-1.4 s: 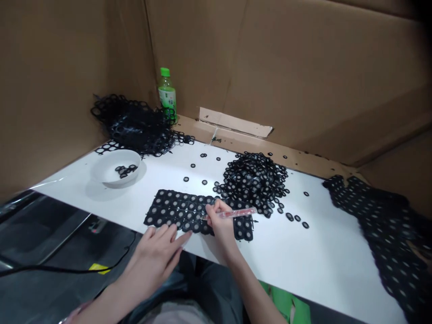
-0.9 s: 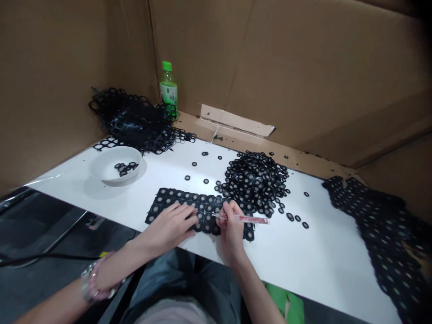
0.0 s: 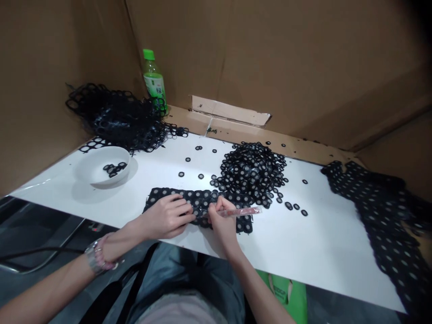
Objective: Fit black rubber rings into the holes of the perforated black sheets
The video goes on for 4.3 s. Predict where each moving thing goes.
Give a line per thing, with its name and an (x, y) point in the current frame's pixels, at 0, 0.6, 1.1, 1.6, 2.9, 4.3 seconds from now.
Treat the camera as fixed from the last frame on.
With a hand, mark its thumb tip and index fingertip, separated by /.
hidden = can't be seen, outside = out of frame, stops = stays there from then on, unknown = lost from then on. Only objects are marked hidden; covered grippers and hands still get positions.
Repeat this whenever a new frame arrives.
black perforated rubber sheet: (198, 208) (200, 207) (199, 205) (202, 216) (213, 260) (217, 248)
red and clear pen-shaped tool: (233, 212) (230, 213) (222, 216) (257, 230) (283, 261) (264, 224)
left hand: (186, 219)/(193, 219) (190, 215)/(189, 220) (189, 216)/(189, 221) (206, 198)/(201, 193) (227, 234)/(223, 232) (231, 220)/(226, 226)
right hand: (210, 205)/(219, 214) (209, 211)/(218, 218) (205, 212)/(212, 221) (230, 212)/(236, 229) (251, 231)/(266, 235) (237, 218)/(248, 229)

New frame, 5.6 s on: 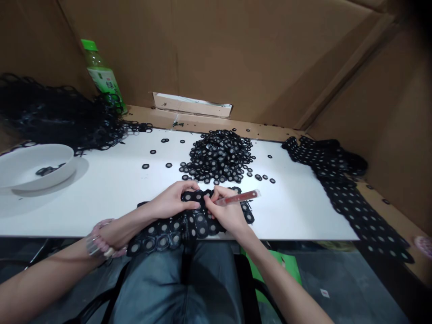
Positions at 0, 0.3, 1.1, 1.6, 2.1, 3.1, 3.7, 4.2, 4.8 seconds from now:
black perforated rubber sheet: (189, 224) (189, 225) (187, 229) (187, 226) (193, 213) (190, 209) (191, 208) (189, 215) (184, 219)
red and clear pen-shaped tool: (236, 199) (238, 195) (238, 202) (241, 202) (244, 198) (240, 206) (235, 207) (241, 201) (237, 176)
left hand: (202, 204)/(199, 196) (202, 205)/(202, 194) (198, 217)/(202, 192) (201, 210)/(202, 190) (199, 238)/(201, 222) (191, 221)/(193, 225) (190, 220)/(197, 225) (192, 236)/(193, 221) (205, 194)/(195, 200)
right hand: (206, 196)/(217, 205) (208, 194)/(219, 203) (211, 205)/(223, 211) (211, 202)/(223, 210) (217, 192)/(228, 202) (212, 209)/(223, 214) (209, 209)/(220, 217) (213, 202)/(227, 208) (212, 180)/(222, 186)

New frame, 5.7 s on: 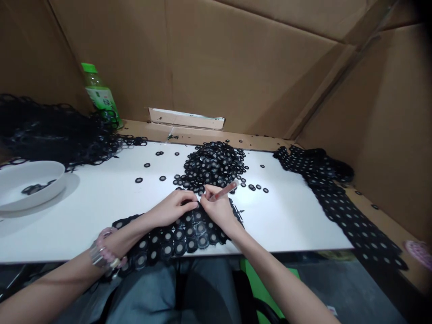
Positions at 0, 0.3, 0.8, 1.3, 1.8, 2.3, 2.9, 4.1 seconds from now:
black perforated rubber sheet: (178, 234) (177, 237) (176, 236) (177, 236) (178, 239) (176, 238) (173, 238) (172, 225)
red and clear pen-shaped tool: (222, 192) (231, 189) (229, 192) (228, 193) (240, 205) (232, 208) (244, 211) (239, 216)
left hand: (199, 202)/(196, 211) (204, 216)/(186, 214) (200, 215)/(182, 215) (201, 211)/(186, 215) (201, 227)/(186, 216) (197, 226)/(193, 217) (200, 224)/(198, 198) (198, 232)/(198, 238)
right hand: (206, 197)/(213, 202) (209, 194)/(218, 198) (208, 201)/(218, 204) (208, 200)/(218, 205) (212, 208)/(222, 214) (208, 212)/(219, 219) (216, 203)/(227, 213) (212, 220)/(222, 227)

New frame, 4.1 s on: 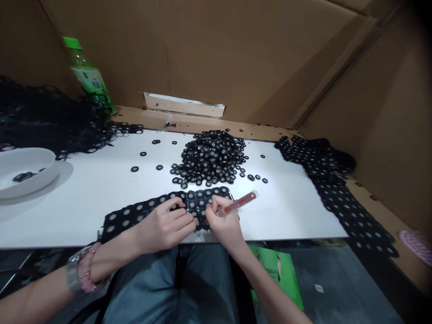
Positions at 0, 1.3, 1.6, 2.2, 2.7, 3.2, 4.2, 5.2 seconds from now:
black perforated rubber sheet: (167, 214) (170, 222) (170, 224) (170, 224) (170, 225) (171, 224) (170, 228) (169, 230)
red and clear pen-shaped tool: (236, 205) (233, 177) (229, 179) (241, 185) (232, 184) (235, 183) (242, 194) (232, 199)
left hand: (194, 221)/(194, 226) (201, 192)/(195, 198) (201, 191)/(195, 197) (206, 200)/(201, 195) (204, 201)/(201, 195) (204, 200)/(200, 196) (208, 208)/(202, 192) (205, 212)/(205, 199)
right hand: (209, 209)/(219, 217) (211, 183)/(218, 188) (210, 185)/(216, 190) (215, 187)/(224, 193) (211, 191)/(219, 197) (213, 190)/(221, 195) (218, 189)/(228, 199) (211, 204)/(222, 210)

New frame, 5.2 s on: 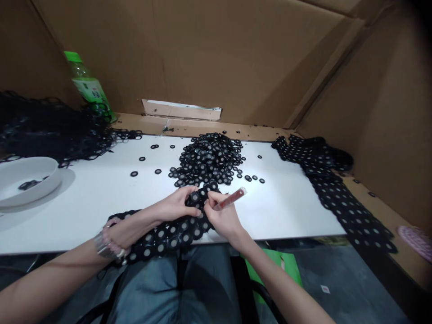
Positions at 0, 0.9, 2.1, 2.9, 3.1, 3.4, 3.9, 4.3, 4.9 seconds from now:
black perforated rubber sheet: (167, 231) (162, 220) (161, 221) (164, 232) stops
red and clear pen-shaped tool: (228, 200) (242, 197) (234, 194) (233, 182) (235, 185) (233, 184) (229, 185) (244, 187) (237, 191)
left hand: (202, 213)/(202, 201) (201, 225)/(198, 226) (200, 225)/(197, 232) (202, 198)/(197, 200) (204, 198)/(198, 204) (203, 198)/(196, 205) (203, 197)/(199, 204) (207, 197)/(201, 202) (205, 204)/(199, 200)
right hand: (208, 205)/(219, 211) (216, 196)/(228, 204) (210, 204)/(221, 210) (208, 179)/(216, 190) (209, 188)/(218, 193) (211, 191)/(218, 193) (209, 192)/(215, 196) (217, 186)/(226, 191) (214, 196)/(221, 201)

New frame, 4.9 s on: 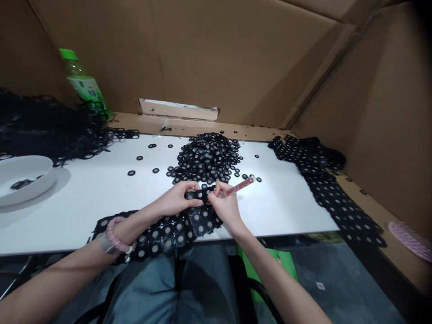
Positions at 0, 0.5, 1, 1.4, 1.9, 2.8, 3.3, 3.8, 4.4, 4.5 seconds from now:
red and clear pen-shaped tool: (234, 189) (230, 192) (242, 197) (237, 191) (232, 194) (230, 193) (233, 192) (229, 189) (222, 193) (222, 194)
left hand: (203, 202)/(197, 198) (203, 201)/(200, 194) (203, 216)/(205, 191) (199, 198)/(201, 181) (199, 209)/(200, 184) (197, 205)/(196, 189) (196, 203)/(193, 186) (194, 204)/(193, 189) (194, 203)/(190, 191) (194, 203)/(189, 191)
right hand: (212, 195)/(219, 199) (210, 196)/(218, 200) (214, 190)/(225, 204) (210, 186)/(219, 197) (208, 193)/(218, 200) (207, 199)/(215, 203) (208, 194)/(218, 199) (205, 196)/(213, 200) (202, 198)/(210, 204) (202, 199)/(209, 205)

